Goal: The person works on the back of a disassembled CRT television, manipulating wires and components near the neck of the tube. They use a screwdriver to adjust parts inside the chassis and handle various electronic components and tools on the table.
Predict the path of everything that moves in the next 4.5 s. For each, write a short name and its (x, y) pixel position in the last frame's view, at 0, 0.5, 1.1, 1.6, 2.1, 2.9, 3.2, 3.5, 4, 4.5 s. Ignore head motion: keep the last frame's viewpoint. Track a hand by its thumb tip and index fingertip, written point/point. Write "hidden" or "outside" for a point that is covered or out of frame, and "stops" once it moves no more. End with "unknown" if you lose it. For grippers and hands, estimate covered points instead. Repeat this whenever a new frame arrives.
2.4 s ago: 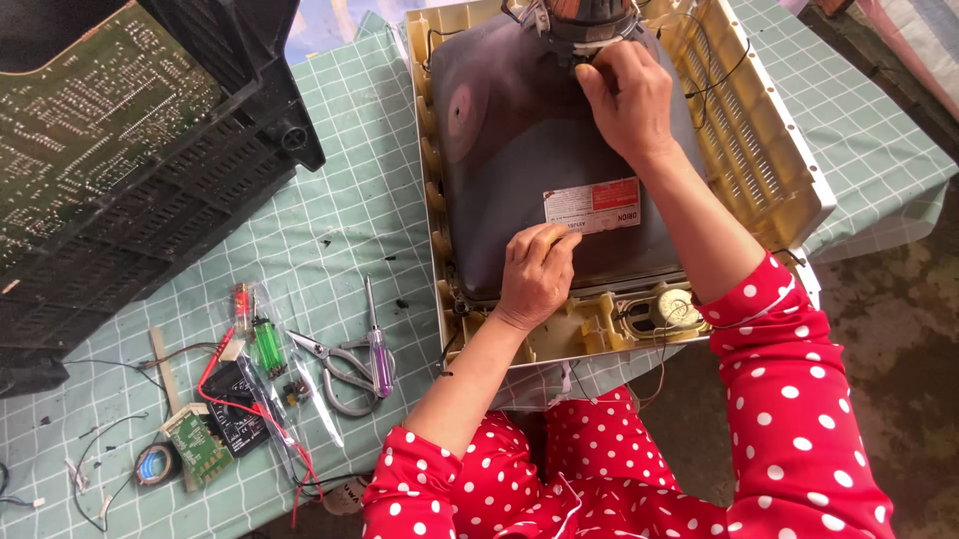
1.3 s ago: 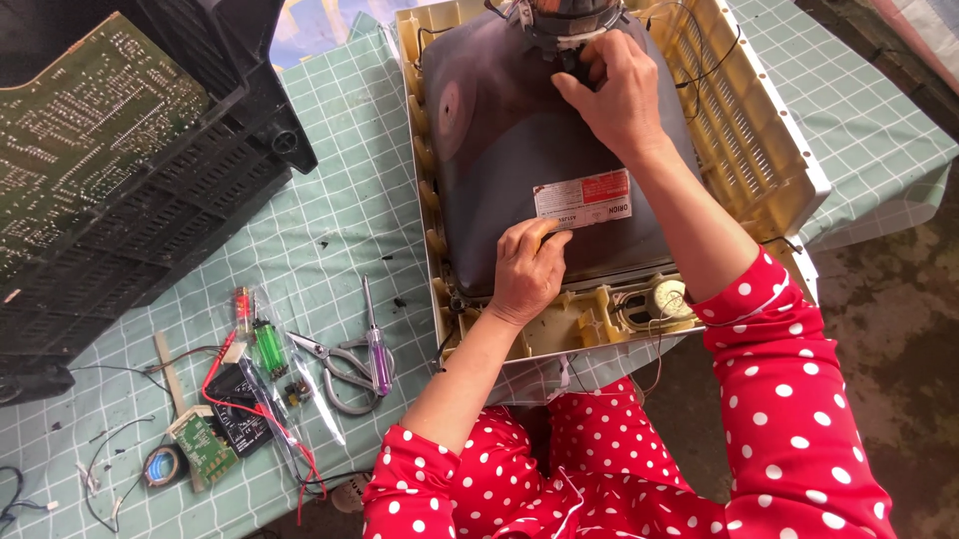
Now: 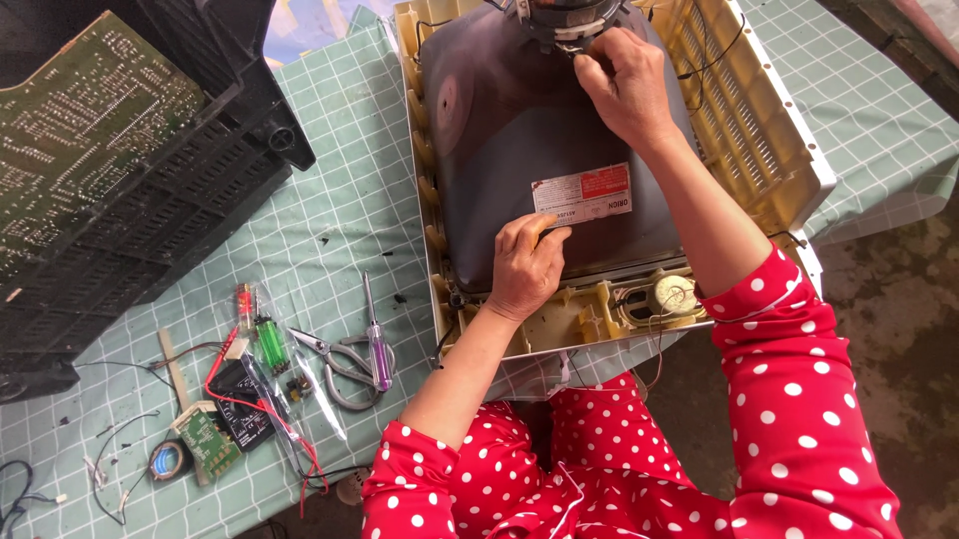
small black rubber wedge with white adhesive: (589, 58) (582, 65) (579, 147) (543, 217) (534, 234) (527, 229) (522, 231) (523, 222) (518, 218) (519, 210)
left hand: (554, 238)/(566, 231) (555, 237)/(567, 231) (562, 241)/(573, 231) (533, 263)/(527, 248) (528, 267)/(526, 252) (520, 271)/(517, 258) (513, 264)/(510, 251) (524, 245)/(527, 234) (521, 232)/(521, 224) (523, 223)/(522, 212)
right hand: (584, 58)/(597, 66) (580, 72)/(600, 83) (585, 155)/(598, 158) (547, 224)/(555, 213) (539, 239)/(546, 229) (532, 236)/(539, 226) (533, 239)/(534, 234) (541, 231)/(539, 230) (541, 233)/(537, 231) (547, 233)/(545, 226)

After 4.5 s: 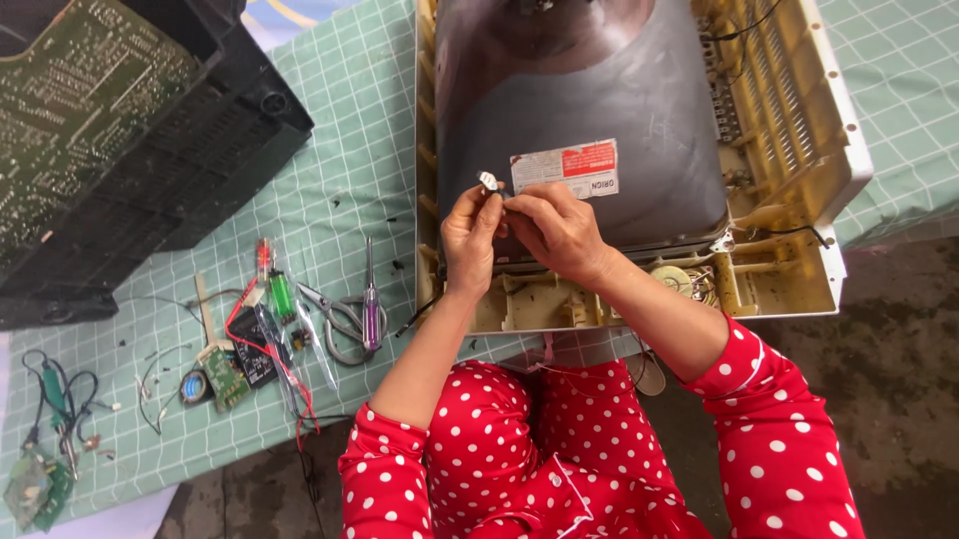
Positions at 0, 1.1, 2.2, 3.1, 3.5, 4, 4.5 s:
small black rubber wedge with white adhesive: (491, 184) (483, 193) (481, 192) (481, 192) (482, 192) (473, 188) (469, 183)
left hand: (499, 198)/(500, 187) (488, 202)/(484, 197) (487, 203)/(482, 197) (487, 203)/(482, 196) (486, 203)/(482, 196) (476, 191)/(473, 186) (475, 189)/(468, 187)
right hand: (515, 210)/(510, 203) outside outside outside outside (500, 188)/(494, 174) (494, 202)/(480, 183)

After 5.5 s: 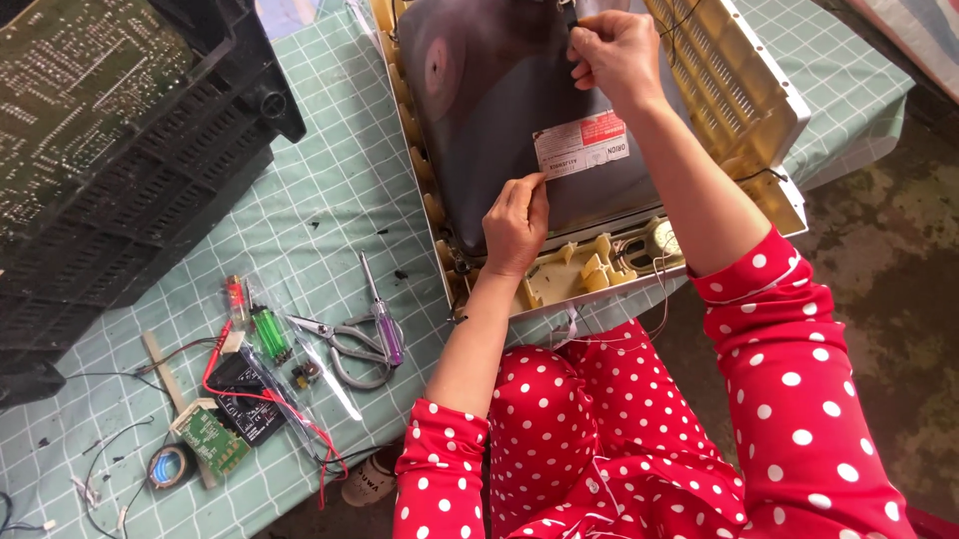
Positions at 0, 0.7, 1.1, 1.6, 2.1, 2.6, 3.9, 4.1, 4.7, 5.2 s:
small black rubber wedge with white adhesive: (571, 16) hidden hidden hidden hidden hidden (537, 166) stops
left hand: (538, 187)/(544, 177) (540, 189)/(544, 179) (535, 189)/(541, 180) (538, 188)/(544, 182) (539, 188)/(544, 181) (539, 189)/(545, 181) (522, 175)/(521, 168) (524, 176)/(523, 173) stops
right hand: (576, 36)/(567, 39) (559, 24)/(564, 12) (549, 18)/(565, 19) (544, 11)/(566, 13) (541, 15)/(570, 12) (547, 14)/(574, 16) (546, 172)/(551, 162) stops

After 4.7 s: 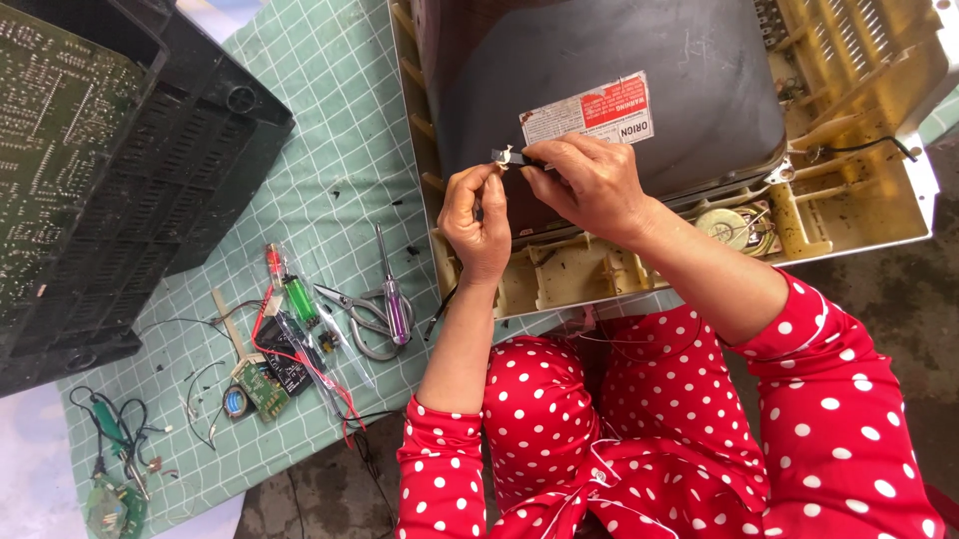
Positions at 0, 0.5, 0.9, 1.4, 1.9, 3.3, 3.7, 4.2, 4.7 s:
small black rubber wedge with white adhesive: (511, 157) (507, 160) (512, 169) (514, 167) (513, 159) (514, 153) (513, 153) (515, 149) (555, 13)
left hand: (489, 176)/(496, 172) (496, 174)/(499, 175) (496, 176)/(500, 175) (497, 178)/(502, 178) (498, 176)/(504, 179) (496, 174)/(502, 178) (490, 176)/(499, 177) (487, 169)/(496, 177) (538, 169)/(489, 128)
right hand: (528, 162)/(529, 153) (529, 164)/(527, 156) (519, 179)/(524, 163) (526, 172)/(528, 163) (531, 165)/(529, 157) (535, 157)/(531, 148) (535, 156)/(531, 147) (535, 156)/(533, 145) (577, 25)/(574, 15)

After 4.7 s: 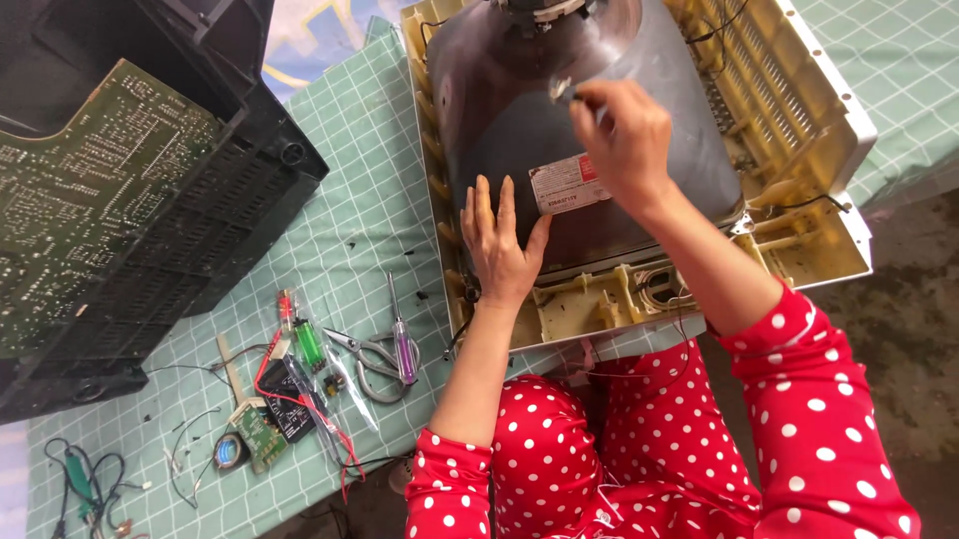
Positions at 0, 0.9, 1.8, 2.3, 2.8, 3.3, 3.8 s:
small black rubber wedge with white adhesive: (565, 93) hidden hidden hidden (552, 40) (555, 56) (548, 55)
right hand: (581, 103)/(579, 96) (553, 41)/(565, 38) (542, 47)/(567, 42) (536, 40)/(581, 56) (533, 58)/(575, 49) (532, 54)/(566, 51) (568, 160)/(569, 122)

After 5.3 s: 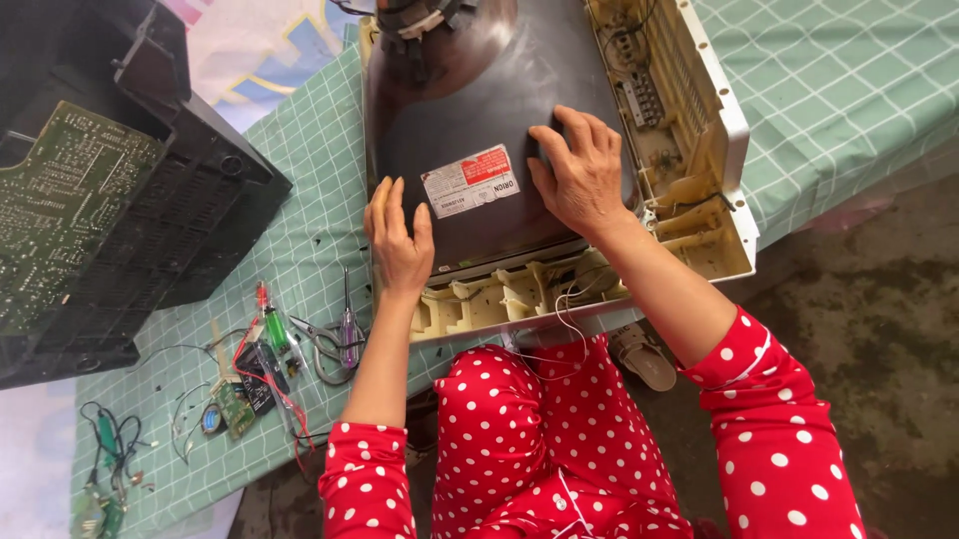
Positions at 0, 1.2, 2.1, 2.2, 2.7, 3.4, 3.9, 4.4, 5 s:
small black rubber wedge with white adhesive: (415, 66) (434, 47) (419, 58) (418, 59) (417, 59) (430, 55) (429, 57) (415, 58) (418, 52)
CRT television tube in cream front casing: (509, 129) (490, 128) stops
left hand: (418, 205)/(398, 181) (441, 40)/(438, 62) (422, 65)/(415, 59) (422, 65)/(415, 63) (426, 61)/(420, 67) (436, 68)/(429, 76) (440, 51)/(431, 65) (423, 67)/(415, 76) (426, 56)/(414, 64)

